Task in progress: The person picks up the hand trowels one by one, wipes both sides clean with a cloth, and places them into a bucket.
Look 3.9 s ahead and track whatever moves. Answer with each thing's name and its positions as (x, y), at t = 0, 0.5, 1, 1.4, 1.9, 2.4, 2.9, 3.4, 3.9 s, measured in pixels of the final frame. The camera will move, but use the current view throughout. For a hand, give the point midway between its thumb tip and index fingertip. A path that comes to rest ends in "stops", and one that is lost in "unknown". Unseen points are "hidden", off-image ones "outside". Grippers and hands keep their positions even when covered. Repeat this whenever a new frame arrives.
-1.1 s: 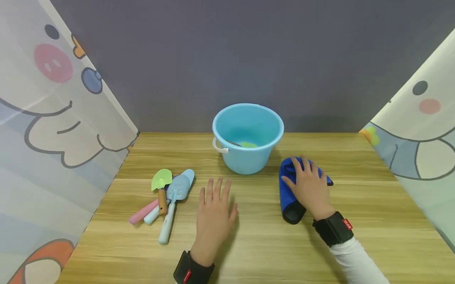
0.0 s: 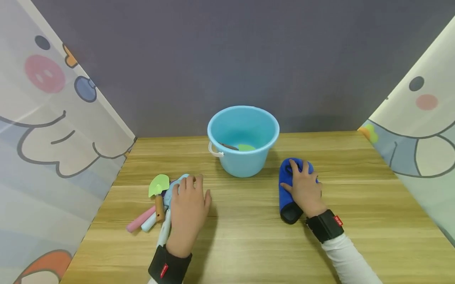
green trowel with wooden handle: (159, 194) (159, 194) (160, 187) (162, 179) (180, 154) (221, 144) (223, 139) (225, 142) (221, 150)
blue cloth with black trim: (291, 184) (290, 184) (291, 182) (291, 184) (289, 186) (287, 186) (280, 185) (284, 135) (222, 129)
left hand: (202, 187) (151, 188) (149, 201) (150, 191) (172, 163) (215, 152) (222, 151) (218, 152) (226, 154)
right hand: (289, 173) (290, 173) (289, 172) (289, 173) (286, 175) (285, 174) (282, 173) (303, 136) (247, 148)

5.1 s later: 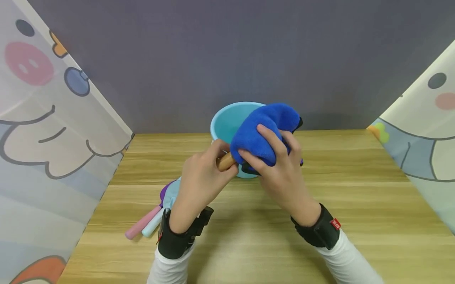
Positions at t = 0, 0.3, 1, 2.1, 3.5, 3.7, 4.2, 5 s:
green trowel with wooden handle: (228, 161) (228, 160) (234, 143) (235, 142) (238, 140) stops
blue cloth with black trim: (266, 134) (266, 136) (268, 131) (270, 130) (288, 121) (289, 121) (290, 120) (297, 119)
left hand: (231, 160) (231, 160) (222, 155) (221, 153) (228, 153) stops
right hand: (248, 157) (251, 156) (258, 149) (261, 143) (279, 130) (280, 129) (283, 126) unknown

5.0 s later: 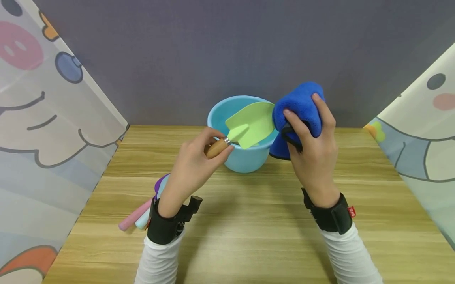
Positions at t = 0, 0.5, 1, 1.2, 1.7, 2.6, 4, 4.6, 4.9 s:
green trowel with wooden handle: (237, 133) (237, 132) (237, 132) (238, 133) (226, 148) (225, 147) (235, 134) stops
blue cloth with black trim: (297, 114) (302, 113) (305, 119) (285, 127) (262, 131) (259, 133) (278, 125) (285, 122) (287, 121)

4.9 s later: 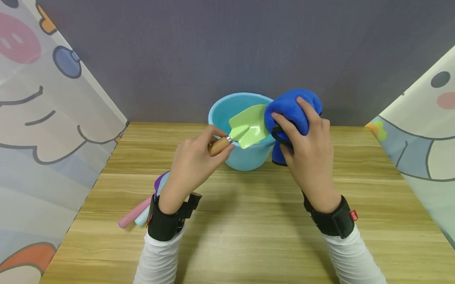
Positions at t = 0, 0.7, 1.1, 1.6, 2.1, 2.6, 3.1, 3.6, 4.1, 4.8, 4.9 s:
green trowel with wooden handle: (239, 132) (238, 129) (235, 126) (239, 128) (244, 133) (226, 149) (228, 152) (237, 148) (246, 144) (249, 142) (249, 142)
blue cloth with black trim: (291, 119) (304, 115) (316, 111) (331, 114) (293, 125) (264, 134) (262, 135) (269, 133) (277, 130) (285, 127) (286, 127)
left hand: (228, 143) (230, 142) (226, 137) (230, 138) (234, 143) (234, 148) (235, 148) (239, 152) stops
right hand: (281, 126) (294, 119) (309, 115) (326, 118) (280, 140) (247, 157) (245, 157) (255, 147) (264, 139) (274, 132) (275, 132)

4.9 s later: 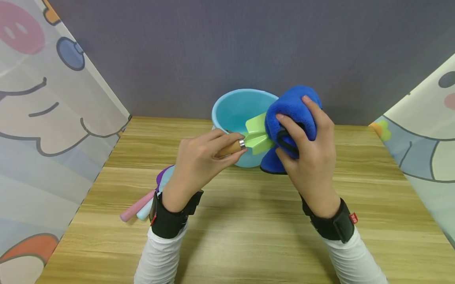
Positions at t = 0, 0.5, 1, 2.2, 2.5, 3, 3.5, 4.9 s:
green trowel with wooden handle: (254, 139) (253, 138) (252, 138) (252, 138) (251, 136) (234, 125) (239, 129) (231, 147)
blue cloth with black trim: (291, 124) (298, 121) (302, 118) (311, 116) (315, 115) (312, 117) (310, 122) (266, 133)
left hand: (243, 148) (243, 148) (243, 148) (241, 147) (239, 144) (223, 134) (227, 136) (236, 146)
right hand: (281, 129) (290, 124) (295, 121) (304, 116) (311, 113) (309, 116) (301, 128) (251, 155)

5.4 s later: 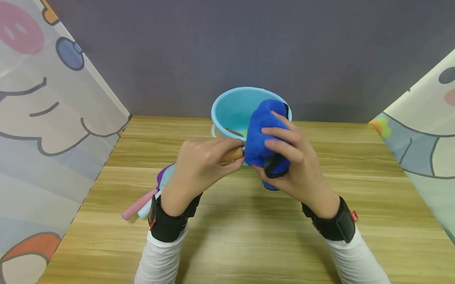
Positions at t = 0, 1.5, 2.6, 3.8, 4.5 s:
green trowel with wooden handle: (239, 152) (248, 144) (249, 145) (251, 143) (250, 142)
blue cloth with black trim: (267, 139) (276, 139) (291, 140) (300, 139) (301, 137)
right hand: (260, 155) (267, 146) (287, 136) (307, 119) (308, 115)

